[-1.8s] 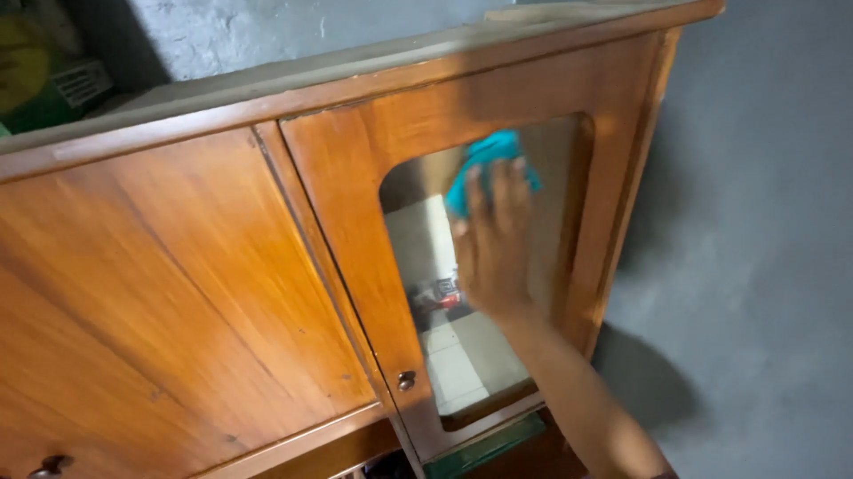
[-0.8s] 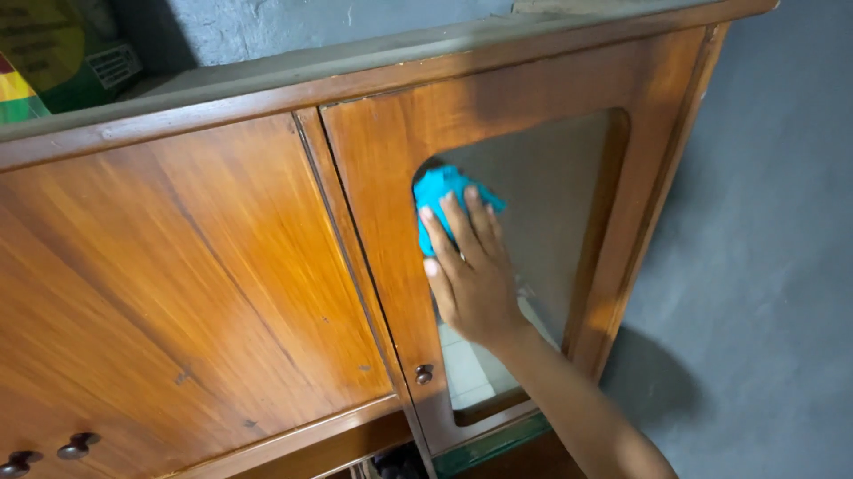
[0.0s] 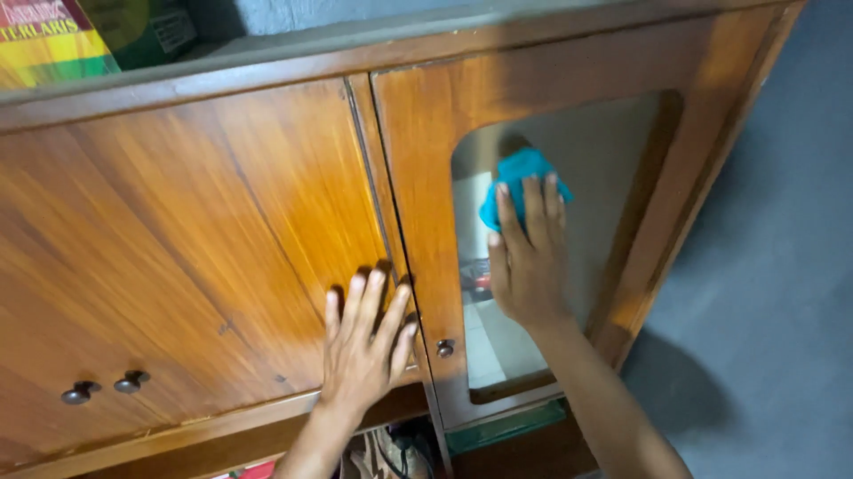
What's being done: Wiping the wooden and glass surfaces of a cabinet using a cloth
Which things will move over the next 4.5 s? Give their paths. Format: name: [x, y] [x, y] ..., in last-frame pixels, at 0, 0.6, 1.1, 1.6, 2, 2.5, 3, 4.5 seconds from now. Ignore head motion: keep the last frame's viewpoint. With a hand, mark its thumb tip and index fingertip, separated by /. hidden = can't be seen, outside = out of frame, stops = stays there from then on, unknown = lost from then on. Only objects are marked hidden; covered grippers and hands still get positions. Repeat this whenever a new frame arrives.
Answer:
turquoise cleaning cloth: [524, 188] [605, 128] [615, 131] [627, 138] [563, 266] [531, 275] [548, 255] [493, 279]
left hand: [411, 327]/[405, 289] [424, 296]/[412, 247] [392, 290]/[379, 240] [407, 301]/[378, 244] [403, 301]/[375, 248] [399, 304]/[371, 249] stops
right hand: [497, 234]/[502, 190] [553, 169]/[587, 120] [568, 168]/[603, 119] [582, 182]/[609, 136] [535, 291]/[554, 266] [516, 292]/[512, 272] [522, 276]/[530, 251] [475, 318]/[470, 286]

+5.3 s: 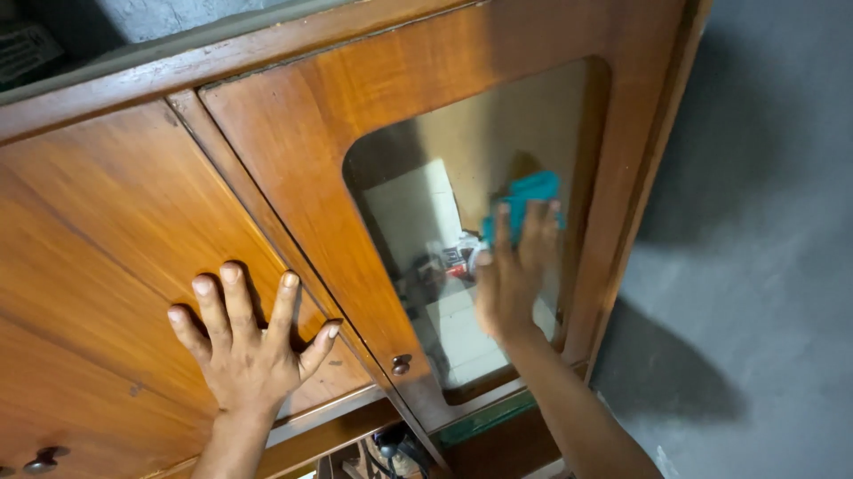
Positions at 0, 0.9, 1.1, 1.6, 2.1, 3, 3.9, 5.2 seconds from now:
turquoise cleaning cloth: [525, 208] [537, 284] [497, 291] [548, 323] [550, 341] [433, 344] [514, 187] [349, 335]
left hand: [338, 328]/[290, 279] [337, 331]/[291, 281] [338, 331]/[289, 282] [336, 326]/[286, 280] [338, 328]/[291, 279] [334, 326]/[291, 275] [334, 322]/[291, 271] [317, 321]/[297, 270]
right hand: [486, 257]/[508, 210] [506, 323]/[526, 286] [478, 327]/[487, 292] [524, 354]/[537, 320] [532, 367]/[542, 339] [435, 354]/[427, 344] [488, 232]/[512, 188] [358, 343]/[358, 338]

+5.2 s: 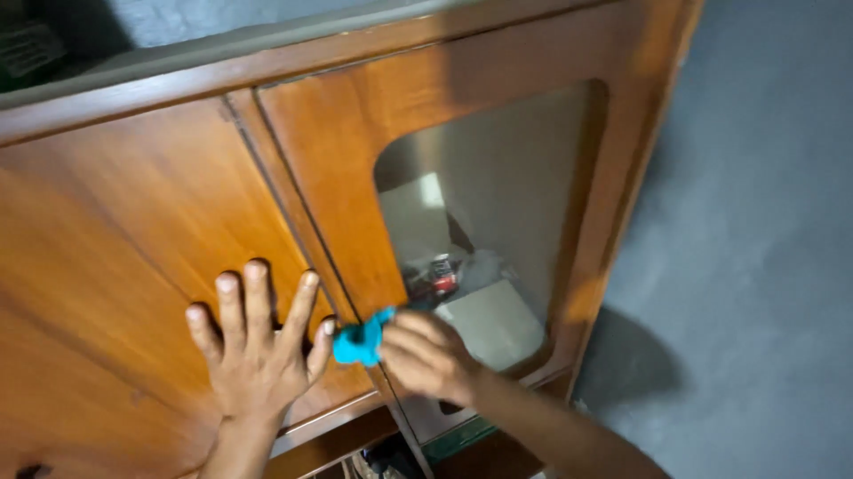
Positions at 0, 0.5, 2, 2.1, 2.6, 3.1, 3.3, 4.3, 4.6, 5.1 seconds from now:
turquoise cleaning cloth: [365, 338] [617, 69] [409, 393] [444, 371] [425, 343] [317, 225] [170, 256] [90, 280] [46, 215] outside
left hand: [330, 326]/[313, 274] [326, 320]/[300, 275] [327, 325]/[302, 278] [327, 324]/[302, 276] [334, 324]/[308, 274] [282, 357]/[277, 310] [145, 453]/[135, 404] outside outside outside
right hand: [375, 346]/[374, 342] [648, 93]/[628, 66] [416, 396]/[417, 408] [447, 377]/[441, 377] [424, 362]/[424, 356] [290, 296]/[285, 237] [163, 334]/[123, 270] [105, 351]/[33, 299] [63, 294]/outside outside

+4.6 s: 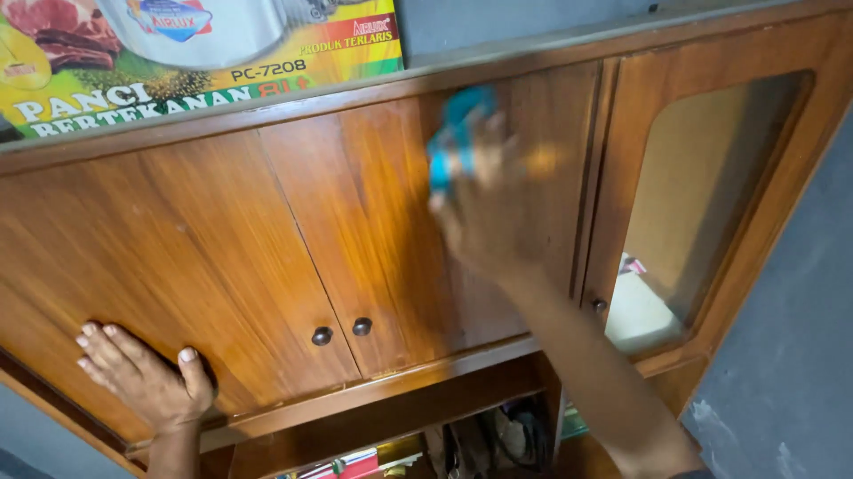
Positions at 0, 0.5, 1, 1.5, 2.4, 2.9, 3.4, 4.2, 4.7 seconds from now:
turquoise cleaning cloth: [462, 136] [365, 184] [299, 190] [318, 244] [479, 202] [551, 225] [504, 283] [452, 335] [367, 350]
right hand: [436, 195]/[441, 134] [334, 248]/[334, 189] [271, 244]/[271, 188] [301, 292]/[294, 247] [454, 241]/[467, 197] [519, 257]/[544, 219] [478, 311]/[501, 278] [427, 365]/[442, 340] [352, 388]/[351, 360]

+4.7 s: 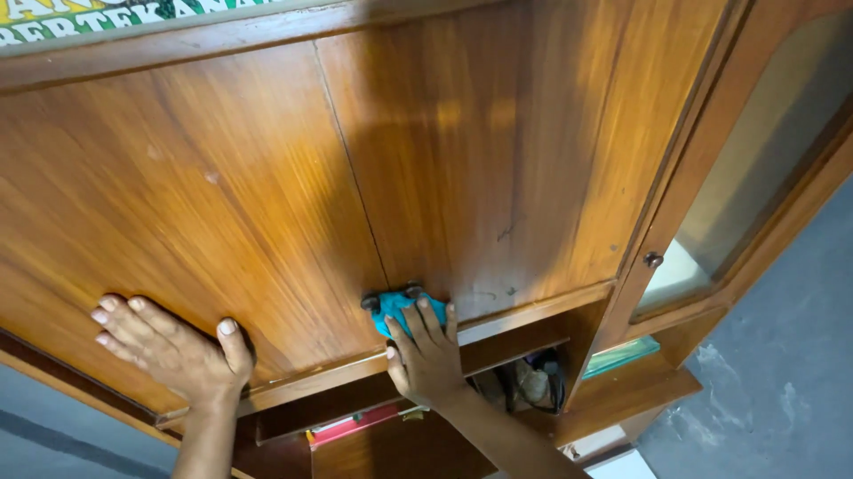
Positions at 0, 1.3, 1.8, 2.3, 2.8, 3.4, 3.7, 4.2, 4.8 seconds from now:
turquoise cleaning cloth: [407, 313] [419, 279] [423, 320] [386, 286] [227, 191] [218, 176] [181, 166] [173, 156] outside
left hand: [224, 323]/[133, 304] [223, 325]/[134, 304] [223, 323]/[134, 302] [228, 326]/[141, 305] [233, 328]/[156, 303] [257, 347]/[210, 314] [258, 348]/[219, 314] [206, 374]/[169, 344] outside/[7, 328]
right hand: [393, 352]/[390, 323] [418, 317]/[406, 276] [417, 340]/[413, 317] [375, 319]/[377, 286] [205, 270]/[195, 191] [184, 248]/[173, 168] [160, 242]/[142, 157] [156, 232]/[113, 146] outside

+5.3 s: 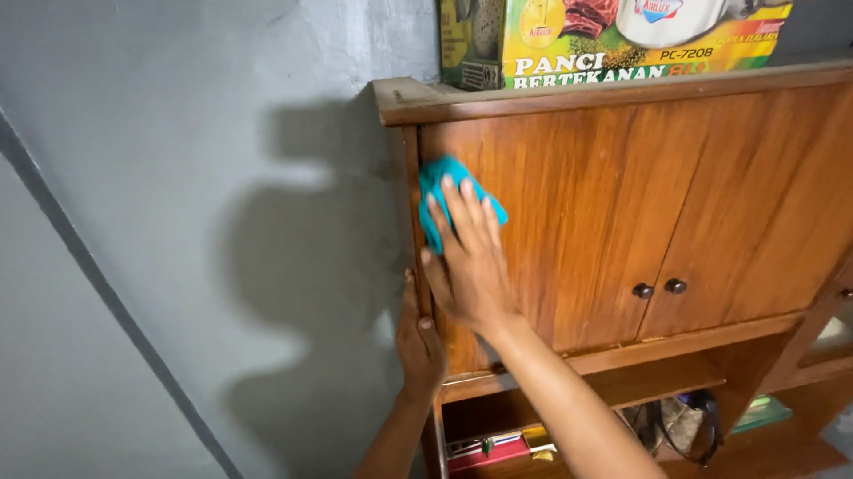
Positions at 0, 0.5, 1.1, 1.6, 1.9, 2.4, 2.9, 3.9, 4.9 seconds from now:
turquoise cleaning cloth: [456, 200] [453, 212] [608, 191] [582, 226] [531, 220] [448, 256] [650, 235] [491, 310] [599, 346]
right hand: [428, 248]/[430, 197] [430, 268]/[442, 207] [566, 231]/[606, 181] [535, 266]/[572, 220] [491, 265]/[521, 216] [426, 317]/[431, 259] [582, 261]/[645, 234] [464, 343]/[469, 311] [592, 362]/[589, 347]

